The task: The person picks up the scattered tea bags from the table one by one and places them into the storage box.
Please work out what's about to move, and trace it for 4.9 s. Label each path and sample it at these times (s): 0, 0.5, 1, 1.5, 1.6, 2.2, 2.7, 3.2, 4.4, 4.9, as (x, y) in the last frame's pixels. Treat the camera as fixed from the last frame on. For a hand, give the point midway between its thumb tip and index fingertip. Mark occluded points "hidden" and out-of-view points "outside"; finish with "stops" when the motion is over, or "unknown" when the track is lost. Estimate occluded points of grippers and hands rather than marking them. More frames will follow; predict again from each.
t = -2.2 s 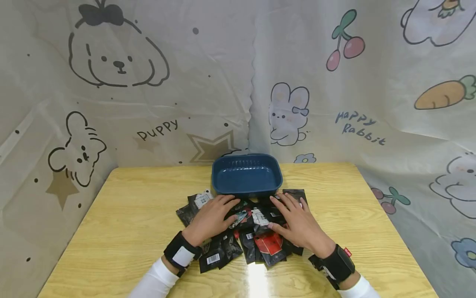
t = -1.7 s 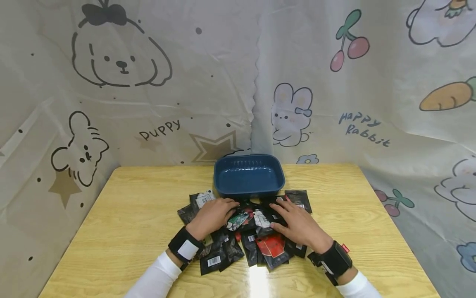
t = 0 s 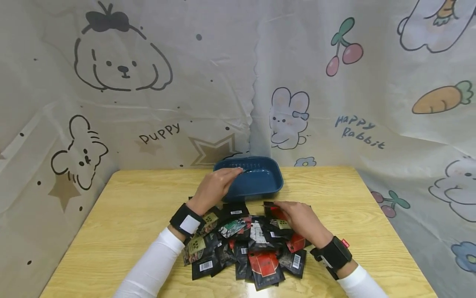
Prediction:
green-label patterned tea bag: (242, 171) (242, 172) (236, 188) stops
black tea bag with barcode: (271, 204) (276, 200) (277, 190) (264, 162) (262, 162) (257, 181) stops
green-label patterned tea bag: (234, 227) (234, 227) (234, 227) (234, 227) (234, 227) (234, 227) (240, 227) (241, 226) (230, 217) (231, 173)
left hand: (235, 173) (236, 173) (236, 185) (239, 214) (240, 221) (237, 229) (232, 228) (230, 231) (225, 219) (221, 176)
right hand: (271, 204) (273, 204) (271, 190) (260, 164) (257, 164) (260, 178) (268, 198) (266, 208) (270, 207) (270, 208)

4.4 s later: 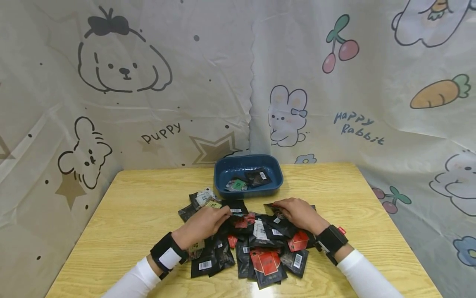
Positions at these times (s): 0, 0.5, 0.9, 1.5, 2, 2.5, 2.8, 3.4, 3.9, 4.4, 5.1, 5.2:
green-label patterned tea bag: (229, 214) (230, 171) (236, 165) (235, 183) stops
red and black tea bag: (272, 205) (272, 207) (271, 207) (273, 203) (273, 179) (261, 162) (260, 165) (258, 179) stops
black tea bag with barcode: (234, 207) (234, 207) (234, 207) (234, 207) (234, 207) (234, 207) (234, 207) (234, 207) (238, 207) (240, 213) (241, 202) (242, 197)
yellow-label patterned tea bag: (270, 213) (270, 213) (270, 213) (270, 213) (270, 213) (270, 213) (270, 213) (270, 213) (270, 213) (270, 213) (284, 208) (284, 208)
left hand: (225, 215) (220, 174) (228, 166) (232, 175) (228, 211) (233, 218) (235, 220) (234, 215) (236, 212) (234, 209) (237, 199) (236, 194)
right hand: (270, 204) (270, 205) (270, 206) (272, 202) (270, 180) (257, 164) (253, 166) (253, 174) (272, 196) (280, 218) (279, 212) (279, 212)

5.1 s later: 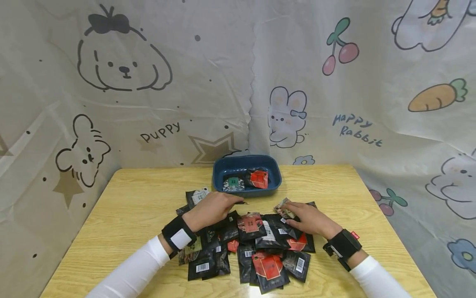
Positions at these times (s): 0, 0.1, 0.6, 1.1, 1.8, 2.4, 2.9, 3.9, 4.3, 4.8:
black tea bag with barcode: (240, 202) (241, 197) (239, 166) (242, 170) (237, 182) stops
yellow-label patterned tea bag: (285, 209) (285, 209) (284, 214) (283, 213) (283, 213) (282, 212) (279, 199) (256, 164) (254, 178) (256, 178)
red-label patterned tea bag: (250, 223) (250, 223) (250, 223) (250, 223) (250, 223) (251, 220) (251, 219) (236, 219) (234, 208) (234, 174)
left hand: (236, 199) (235, 194) (231, 168) (236, 169) (238, 192) (249, 225) (245, 217) (230, 217) (224, 205) (226, 178)
right hand: (277, 212) (277, 212) (275, 215) (277, 213) (277, 214) (277, 210) (276, 198) (252, 166) (250, 174) (252, 213)

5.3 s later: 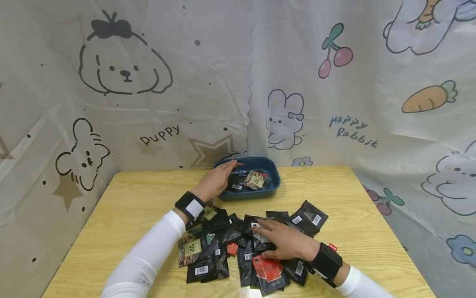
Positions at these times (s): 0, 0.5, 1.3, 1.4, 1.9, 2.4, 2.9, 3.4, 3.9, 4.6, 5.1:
red-label patterned tea bag: (237, 165) (232, 177) (232, 177) (232, 177) (232, 177) (232, 177) (232, 177) (232, 177) (232, 177) hidden hidden
white and black tea bag: (260, 231) (256, 226) (260, 210) (258, 202) (258, 170) (251, 163) (256, 175) stops
yellow-label patterned tea bag: (210, 214) (210, 214) (211, 213) (210, 213) (211, 215) (215, 217) (217, 208) (226, 171) (237, 165) (240, 178) (235, 179)
black tea bag with barcode: (300, 222) (300, 222) (300, 222) (300, 222) (300, 222) (300, 222) (300, 222) (298, 223) (295, 223) (293, 222) (290, 212)
left hand: (229, 167) (232, 174) (215, 209) (211, 212) (212, 215) (213, 216) (212, 207) (222, 173) (233, 168) (238, 173) (229, 201)
right hand: (250, 238) (252, 233) (258, 215) (258, 209) (258, 176) (246, 165) (248, 176) (275, 209) (283, 225) (285, 223) (284, 212)

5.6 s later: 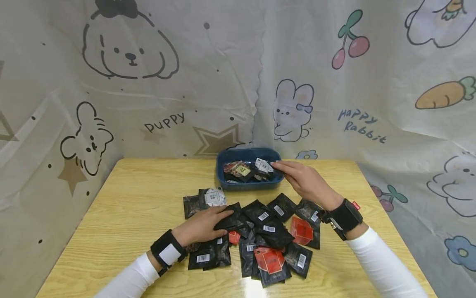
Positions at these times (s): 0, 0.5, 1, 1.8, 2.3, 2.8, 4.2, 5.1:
black tea bag with barcode: (276, 166) (261, 157) (260, 170) (263, 172) (263, 172) (263, 172) (263, 172) hidden
black tea bag with barcode: (230, 215) (230, 215) (227, 215) (242, 166) (245, 161) (241, 169) (233, 169) (233, 169)
black tea bag with barcode: (309, 213) (309, 213) (309, 213) (305, 212) (307, 212) (304, 211) (280, 169) (262, 169)
black tea bag with barcode: hidden hidden hidden (229, 225) (229, 225) (229, 225) (236, 218) (234, 211)
left hand: (226, 219) (221, 216) (218, 213) (230, 170) (239, 162) (240, 165) (231, 221) (226, 214)
right hand: (271, 169) (254, 159) (255, 163) (290, 207) (293, 211) (294, 210) (280, 170) (253, 162)

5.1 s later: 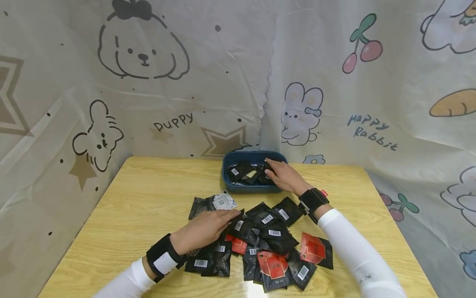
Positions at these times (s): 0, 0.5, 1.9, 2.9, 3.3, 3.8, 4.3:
black tea bag with barcode: (239, 213) (237, 185) (240, 171) (240, 171) (240, 171) (240, 171) hidden
black tea bag with barcode: (242, 228) (242, 228) (246, 220) (248, 220) (247, 220) (243, 207) (252, 170)
left hand: (230, 215) (231, 187) (245, 205) (241, 216) (238, 217) (235, 204) (243, 171)
right hand: (260, 164) (258, 231) (268, 219) (272, 218) (268, 216) (266, 221) (266, 224)

